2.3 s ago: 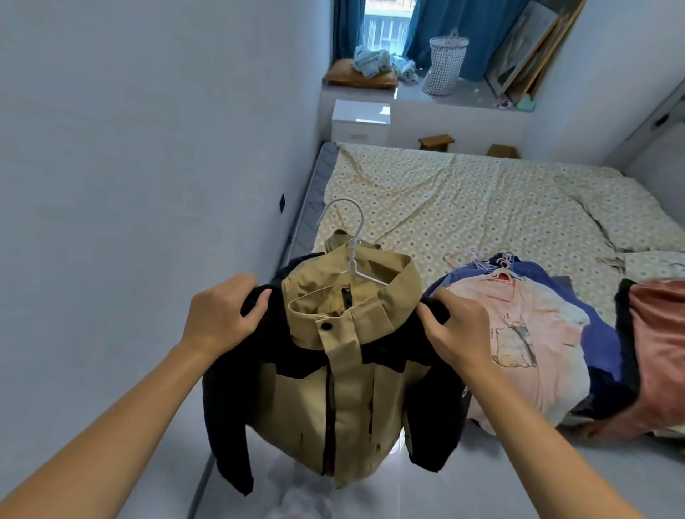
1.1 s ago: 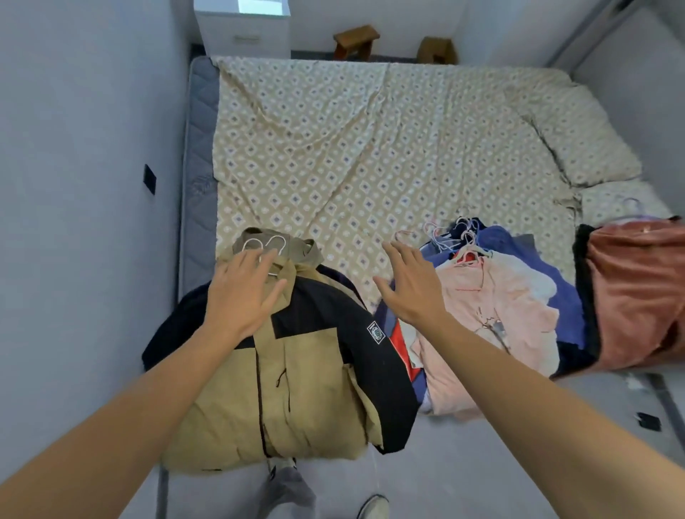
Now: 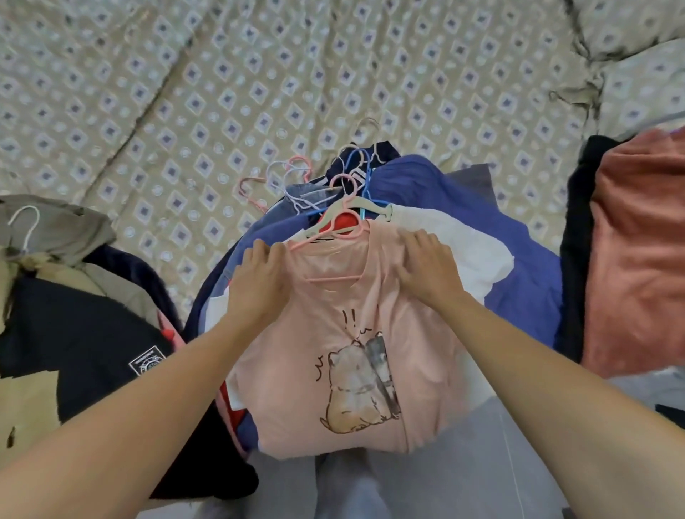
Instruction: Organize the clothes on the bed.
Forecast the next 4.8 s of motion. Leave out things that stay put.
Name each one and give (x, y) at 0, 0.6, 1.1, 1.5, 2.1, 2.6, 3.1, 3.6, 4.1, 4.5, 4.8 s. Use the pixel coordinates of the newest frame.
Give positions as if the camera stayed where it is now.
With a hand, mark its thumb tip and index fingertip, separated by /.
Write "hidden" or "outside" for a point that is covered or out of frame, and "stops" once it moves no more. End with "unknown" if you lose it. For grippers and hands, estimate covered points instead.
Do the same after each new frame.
pink cartoon T-shirt on a hanger: (348, 353) (347, 361) outside hidden hidden hidden outside outside (22, 401) stops
left hand: (275, 277)/(275, 265) (274, 252)/(282, 255) unknown
right hand: (401, 264)/(402, 240) (420, 238)/(443, 250) unknown

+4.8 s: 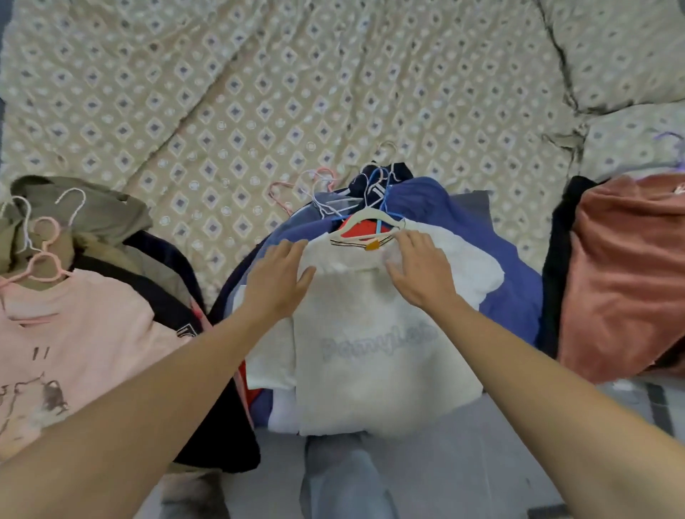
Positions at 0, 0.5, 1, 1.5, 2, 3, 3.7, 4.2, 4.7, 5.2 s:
white lettered T-shirt on a hanger: (369, 342) (378, 343) (399, 328) (123, 500) hidden outside (23, 448) (68, 374) stops
red and white jacket on a hanger: (273, 409) (273, 409) (273, 409) (273, 409) (273, 409) (273, 409) (273, 409) (273, 409) (273, 409) (355, 344)
left hand: (312, 268)/(303, 243) (321, 254)/(315, 259) (323, 182)/(308, 199) unknown
right hand: (390, 258)/(398, 235) (433, 245)/(439, 242) (533, 177)/(550, 189) unknown

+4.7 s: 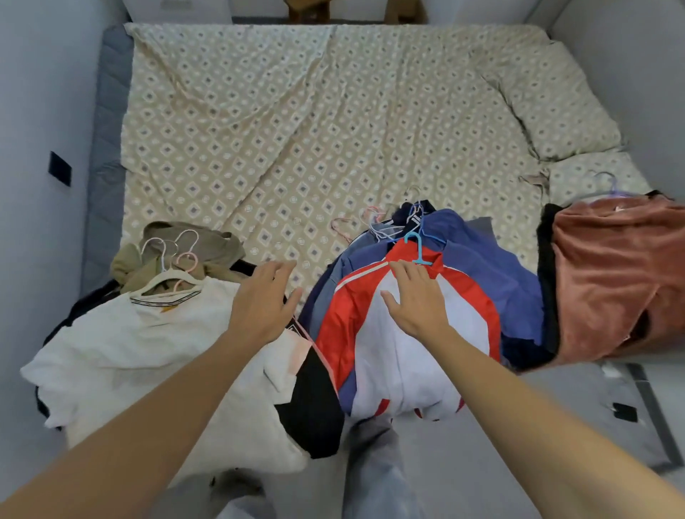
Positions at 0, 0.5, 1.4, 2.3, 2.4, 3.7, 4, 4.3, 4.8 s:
red and white jacket on a hanger: (401, 342) (414, 336) (439, 336) outside outside outside outside (158, 422) (181, 394)
left hand: (297, 287)/(291, 265) (387, 277)/(381, 267) (416, 278)/(408, 285) unknown
right hand: (384, 290)/(394, 264) (452, 281)/(455, 264) (510, 274)/(516, 274) outside unknown

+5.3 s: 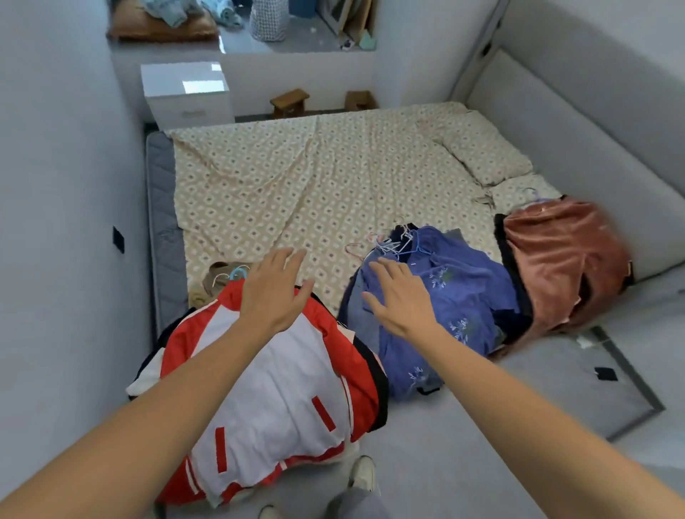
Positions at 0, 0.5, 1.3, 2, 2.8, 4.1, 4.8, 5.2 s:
blue floral top on a hanger: (439, 316) (439, 316) (414, 326) (450, 286) (396, 353) (290, 420) (271, 375) (271, 375)
left hand: (309, 277)/(299, 254) (416, 258)/(403, 245) (392, 262)/(388, 260) (436, 209)/(427, 217) (290, 314)/(285, 328) (209, 339)/(208, 341) (300, 309)/(288, 293) (384, 290)/(369, 277)
right hand: (365, 290)/(373, 266) (463, 266)/(468, 249) (444, 264)/(445, 262) (516, 215)/(525, 221) (562, 262)/(564, 266) (309, 299)/(321, 304) (362, 295)/(363, 275) (436, 283)/(435, 265)

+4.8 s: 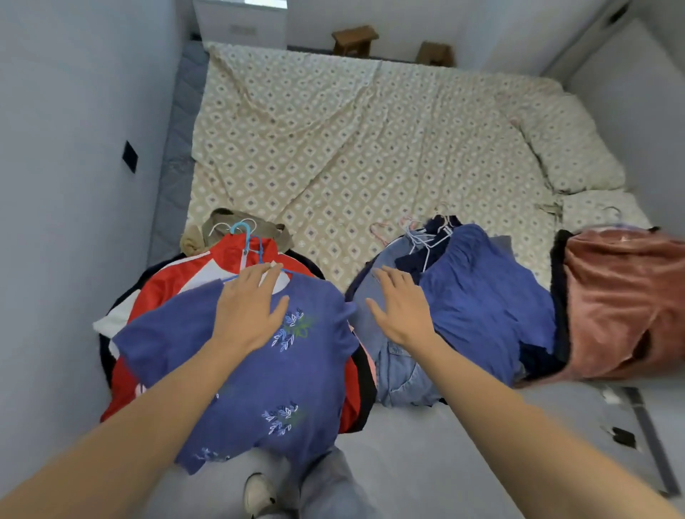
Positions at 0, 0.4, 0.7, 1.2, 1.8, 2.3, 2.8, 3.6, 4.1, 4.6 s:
blue pants on a hanger: (487, 300) (487, 300) (487, 300) (447, 328) (460, 313) (529, 282) (648, 265) outside (672, 336) (605, 312)
left hand: (284, 299)/(277, 273) (396, 305)/(382, 279) (451, 280)/(433, 263) (437, 293)/(422, 288) (458, 265)/(460, 270) (627, 212)/(628, 216) outside outside outside outside
right hand: (369, 300)/(377, 273) (468, 309)/(473, 284) (495, 269)/(495, 248) (472, 246)/(465, 229) (513, 223)/(516, 223) outside outside outside outside outside

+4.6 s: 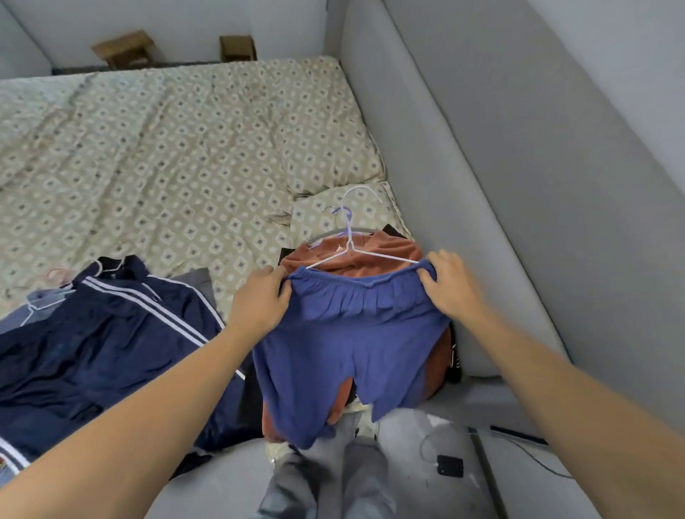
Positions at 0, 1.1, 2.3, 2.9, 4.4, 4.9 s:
blue pants on a hanger: (348, 337) (361, 311) stops
navy striped track pants on a hanger: (70, 375) (70, 375) outside outside hidden hidden
left hand: (284, 283)/(283, 287) (103, 341)/(83, 324) outside outside unknown
right hand: (422, 271)/(430, 278) (198, 295)/(205, 273) (67, 272)/(79, 272) outside unknown

